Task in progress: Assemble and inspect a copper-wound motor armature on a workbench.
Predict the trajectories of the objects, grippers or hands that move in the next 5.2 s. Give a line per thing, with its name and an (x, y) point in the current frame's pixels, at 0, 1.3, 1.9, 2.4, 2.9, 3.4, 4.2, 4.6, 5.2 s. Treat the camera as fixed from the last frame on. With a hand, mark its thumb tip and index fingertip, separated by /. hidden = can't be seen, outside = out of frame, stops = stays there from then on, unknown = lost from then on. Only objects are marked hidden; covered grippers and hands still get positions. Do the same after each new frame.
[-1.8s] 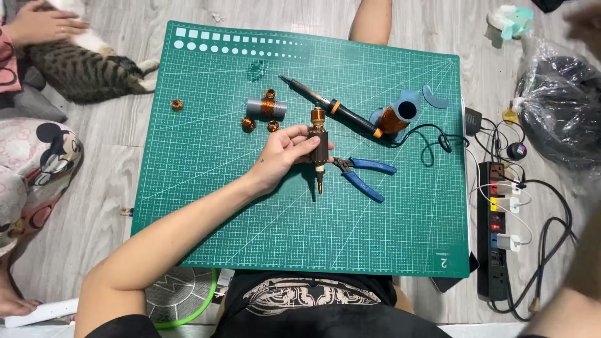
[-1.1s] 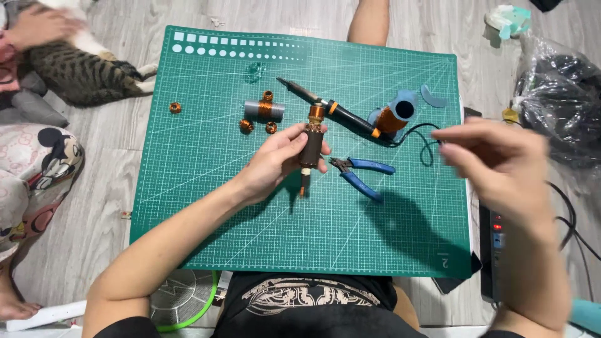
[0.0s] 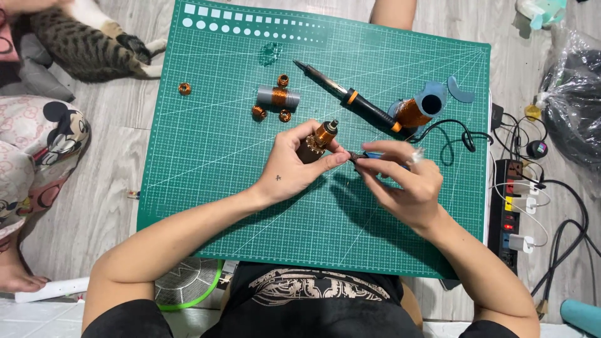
copper-wound motor armature: (315, 146) (316, 147) (316, 150) (310, 146) (310, 153) (310, 166) (310, 155) (309, 140) (315, 146)
left hand: (348, 158)/(337, 147) (347, 169)/(339, 152) (350, 173)/(337, 157) (338, 160)/(331, 149) (338, 157)/(333, 149) (334, 153)/(327, 150) (338, 165)/(344, 137) (338, 151)/(341, 134) (330, 167)/(346, 133)
right hand: (362, 161)/(359, 160) (365, 163)/(363, 163) (360, 164)/(356, 166) (363, 163)/(358, 165) (363, 167)/(355, 166) (359, 172)/(360, 158) (356, 169)/(353, 169) (367, 153)/(366, 152) (392, 137)/(385, 137)

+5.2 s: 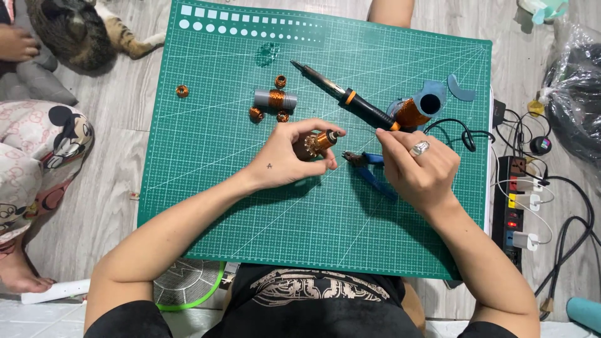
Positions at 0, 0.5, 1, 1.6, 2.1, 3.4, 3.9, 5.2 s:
copper-wound motor armature: (311, 146) (299, 133) (299, 123) (314, 146) (318, 148) (332, 161) stops
left hand: (327, 166)/(342, 131) (311, 155)/(330, 126) (317, 142)/(322, 120) (326, 158)/(327, 140) (327, 135)/(333, 136) (331, 146)/(344, 144) (327, 158)/(345, 143) (336, 168)/(345, 144)
right hand: (387, 134)/(381, 135) (444, 125)/(430, 116) (439, 127)/(434, 110) (355, 156)/(349, 155) (375, 160)/(365, 160) (371, 182)/(360, 188) (359, 167)/(357, 160) (353, 164)/(354, 160)

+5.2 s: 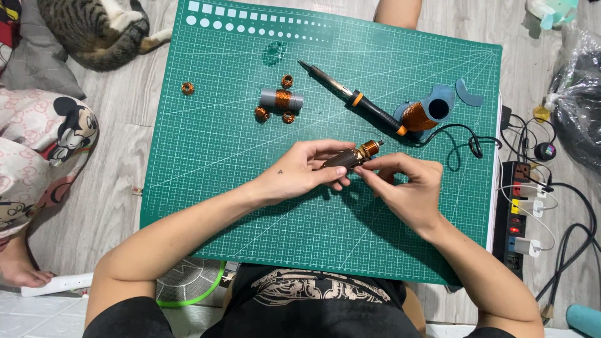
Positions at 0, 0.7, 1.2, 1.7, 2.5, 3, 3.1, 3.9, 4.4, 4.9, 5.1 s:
left hand: (343, 170)/(353, 145) (344, 169)/(355, 146) (343, 171)/(355, 153) (338, 163)/(350, 145) (340, 166)/(352, 146) (342, 168)/(350, 147) (343, 170)/(353, 152) (336, 148)/(345, 138) stops
right hand: (361, 166)/(362, 162) (361, 167)/(363, 163) (368, 161)/(367, 159) (368, 164)/(365, 165) (368, 167)/(365, 165) (398, 155)/(391, 150) (398, 155)/(390, 152) (358, 178)/(351, 177) (366, 172)/(355, 158) (368, 167)/(358, 161) (368, 168)/(357, 163)

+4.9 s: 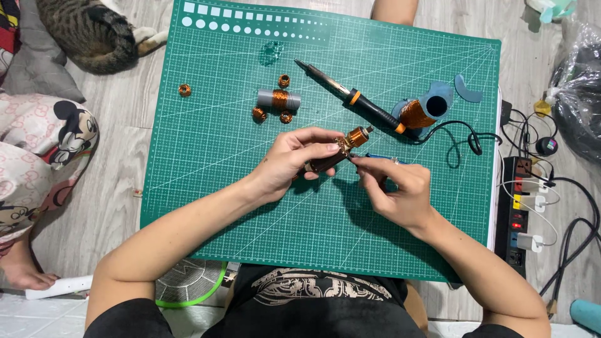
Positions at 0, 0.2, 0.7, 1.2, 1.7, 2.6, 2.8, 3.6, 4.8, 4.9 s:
left hand: (334, 147)/(340, 136) (333, 148)/(339, 136) (334, 152)/(342, 139) (345, 165)/(346, 144) (339, 153)/(342, 137) (341, 164)/(343, 137) (337, 160)/(343, 130) (343, 165)/(351, 147) (342, 161)/(350, 150) (340, 157)/(349, 148)
right hand: (365, 166)/(354, 160) (365, 166)/(354, 162) (366, 165)/(355, 160) (352, 183)/(369, 144) (355, 169)/(357, 159) (362, 166)/(364, 169) (365, 160)/(366, 165) (360, 168)/(364, 170) (360, 163)/(359, 164) (363, 160)/(360, 162)

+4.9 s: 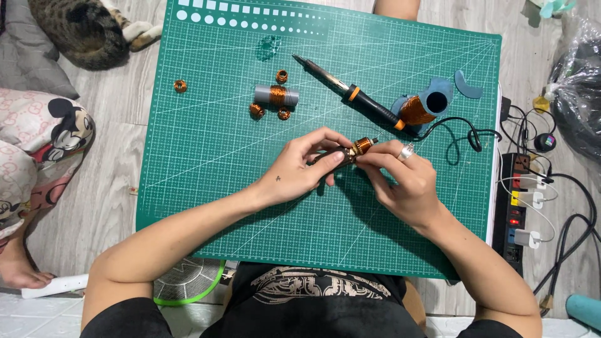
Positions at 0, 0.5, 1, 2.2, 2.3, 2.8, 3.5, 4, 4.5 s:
left hand: (340, 154)/(349, 145) (343, 167)/(350, 149) (343, 165)/(349, 151) (336, 151)/(346, 138) (338, 151)/(348, 140) (336, 149)/(348, 138) (337, 145)/(346, 130) (337, 147)/(349, 132) (344, 157)/(358, 144)

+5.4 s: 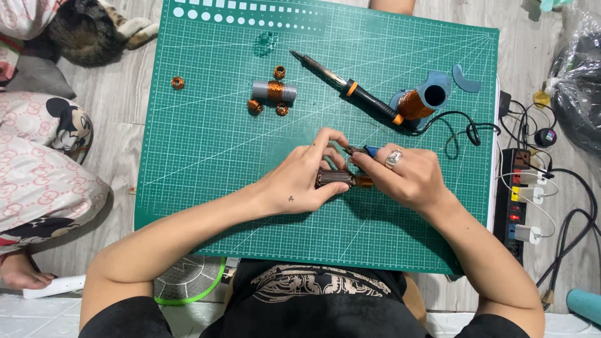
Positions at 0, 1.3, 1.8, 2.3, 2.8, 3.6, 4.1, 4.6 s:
copper-wound motor armature: (338, 179) (337, 157) (340, 150) (337, 152) (337, 154) (340, 156) (340, 155) (342, 149)
left hand: (343, 189)/(348, 147) (341, 162)/(332, 122) (341, 150)/(330, 117) (337, 143)/(331, 125) (334, 140)/(332, 128) (334, 141)/(336, 135) (333, 141)/(339, 133) (344, 151)/(344, 136)
right hand: (363, 151)/(363, 159) (356, 162)/(352, 168) (364, 162)/(349, 158) (358, 164)/(353, 155) (357, 159)/(355, 145) (354, 161)/(347, 129) (354, 159)/(345, 133) (353, 158)/(347, 138)

